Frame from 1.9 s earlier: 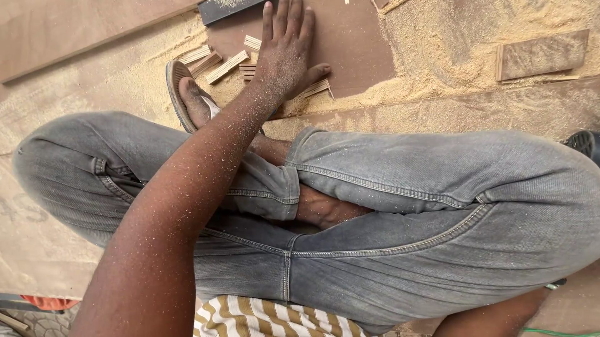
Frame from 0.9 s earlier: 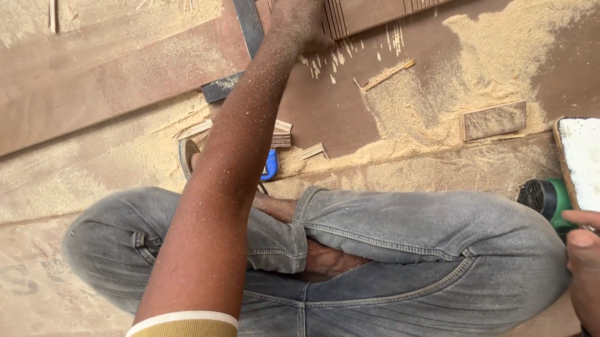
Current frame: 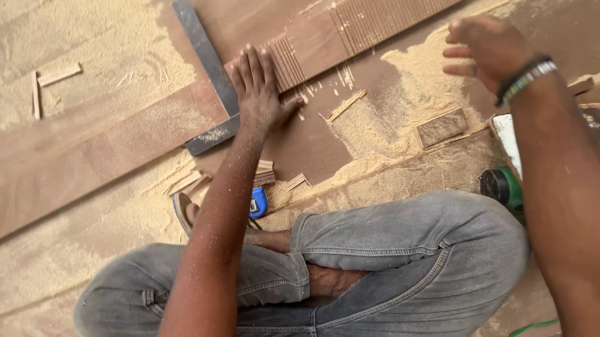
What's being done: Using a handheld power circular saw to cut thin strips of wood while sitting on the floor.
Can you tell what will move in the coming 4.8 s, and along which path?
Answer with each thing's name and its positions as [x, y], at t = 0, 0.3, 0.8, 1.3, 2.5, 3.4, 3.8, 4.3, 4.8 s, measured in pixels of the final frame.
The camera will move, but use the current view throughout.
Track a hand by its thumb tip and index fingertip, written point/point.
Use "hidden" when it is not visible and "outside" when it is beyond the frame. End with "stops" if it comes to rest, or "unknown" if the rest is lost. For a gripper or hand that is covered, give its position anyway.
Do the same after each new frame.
long grooved plywood strip: [269, 70] [260, 63] [256, 63] [253, 70] [250, 70] [244, 70] [245, 65] [250, 58] [250, 48]
left hand: [304, 101]/[263, 52] [303, 91]/[259, 49] [322, 76]/[277, 28] [388, 42]/outside [387, 37]/outside [383, 37]/outside [381, 35]/outside [381, 32]/outside [390, 21]/outside
right hand: [457, 23]/[458, 24] outside outside outside outside outside outside outside outside

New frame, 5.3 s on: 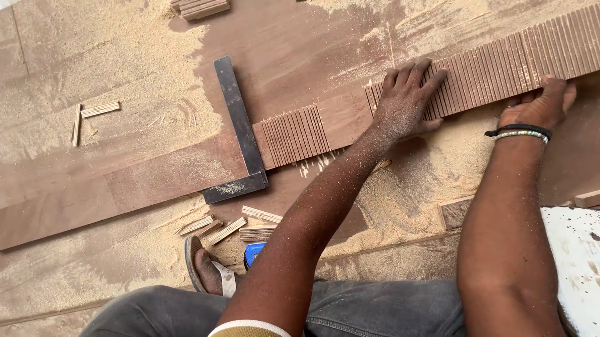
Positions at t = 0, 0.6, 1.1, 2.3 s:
black metal try square: [241, 131] [241, 131] [241, 131] [224, 137]
left hand: [441, 126]/[443, 66] [395, 173]/[379, 114] [308, 203]/[286, 160] [257, 198]/[221, 167]
right hand: [547, 80]/[561, 70] [576, 104]/[569, 109] [545, 144]/[542, 129] [364, 230]/[367, 188]

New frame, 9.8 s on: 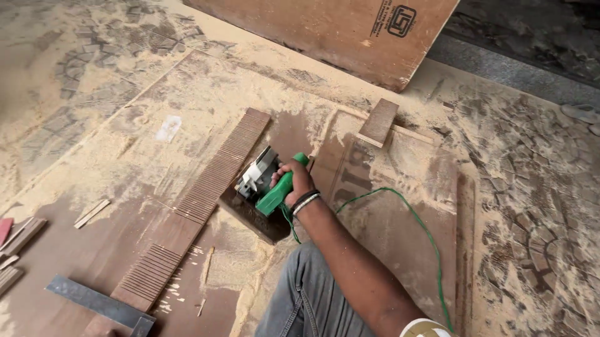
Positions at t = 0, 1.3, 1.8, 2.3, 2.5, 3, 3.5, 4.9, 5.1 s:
black metal try square: [108, 307] outside outside outside outside outside outside outside outside
green circular saw: [267, 190] [197, 258] [195, 259] [178, 260] [170, 258] [155, 243] [184, 252] [194, 267] [179, 263]
left hand: outside/[135, 304] [163, 328]/[113, 290] unknown
right hand: [289, 166]/[287, 168] [206, 239]/[208, 264] [214, 237]/[220, 258] [193, 237]/[199, 257] [179, 237]/[187, 255] [143, 214]/[146, 235] [188, 223]/[192, 248] [198, 253]/[206, 271] [179, 249]/[189, 267]

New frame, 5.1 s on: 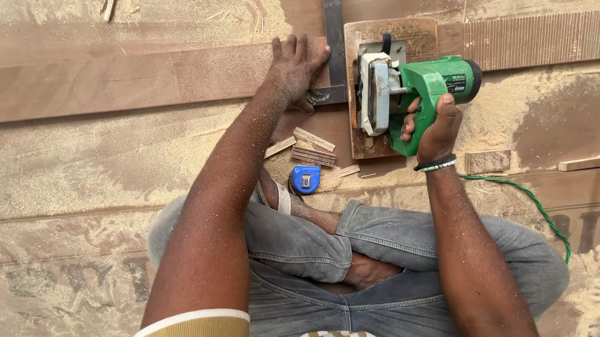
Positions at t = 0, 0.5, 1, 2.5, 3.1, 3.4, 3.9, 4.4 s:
green circular saw: [405, 92] [407, 21] [421, 84] [396, 9] [403, 111] [399, 106] [406, 43] [429, 36]
left hand: [308, 120]/[328, 48] [309, 119]/[328, 46] [310, 118]/[326, 45] [303, 121]/[325, 51] [296, 115]/[323, 46] [295, 118]/[322, 50] stops
right hand: [454, 94]/[415, 108] outside/[417, 27] [490, 79]/[441, 96] outside/[416, 9] [448, 120]/[414, 131] [443, 111]/[409, 124] [448, 34]/[410, 58] [490, 27]/[444, 43]

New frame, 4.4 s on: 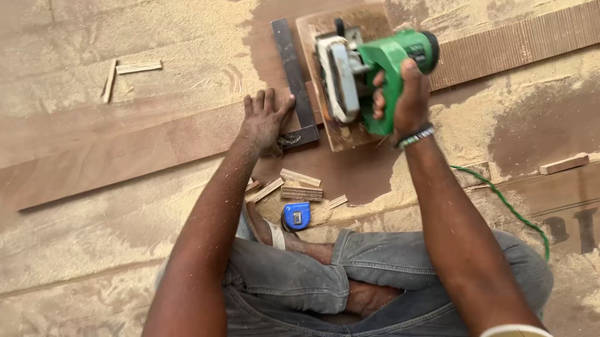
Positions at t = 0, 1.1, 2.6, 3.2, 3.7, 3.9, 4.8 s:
black metal try square: [296, 89] [298, 91] [297, 80] stops
green circular saw: [366, 75] [360, 110] [366, 119] [344, 33] [384, 121] [377, 133] [347, 48]
left hand: [278, 160]/[292, 97] [279, 157]/[294, 94] [280, 151]/[293, 85] [280, 152]/[295, 88] [284, 150]/[292, 83] [284, 149]/[293, 82] [282, 152]/[293, 87]
right hand: [410, 61]/[382, 77] [393, 105]/[370, 122] [399, 116]/[378, 131] [372, 8]/[352, 35] [423, 114]/[398, 127] [410, 131]/[387, 145] [376, 33]/[357, 54]

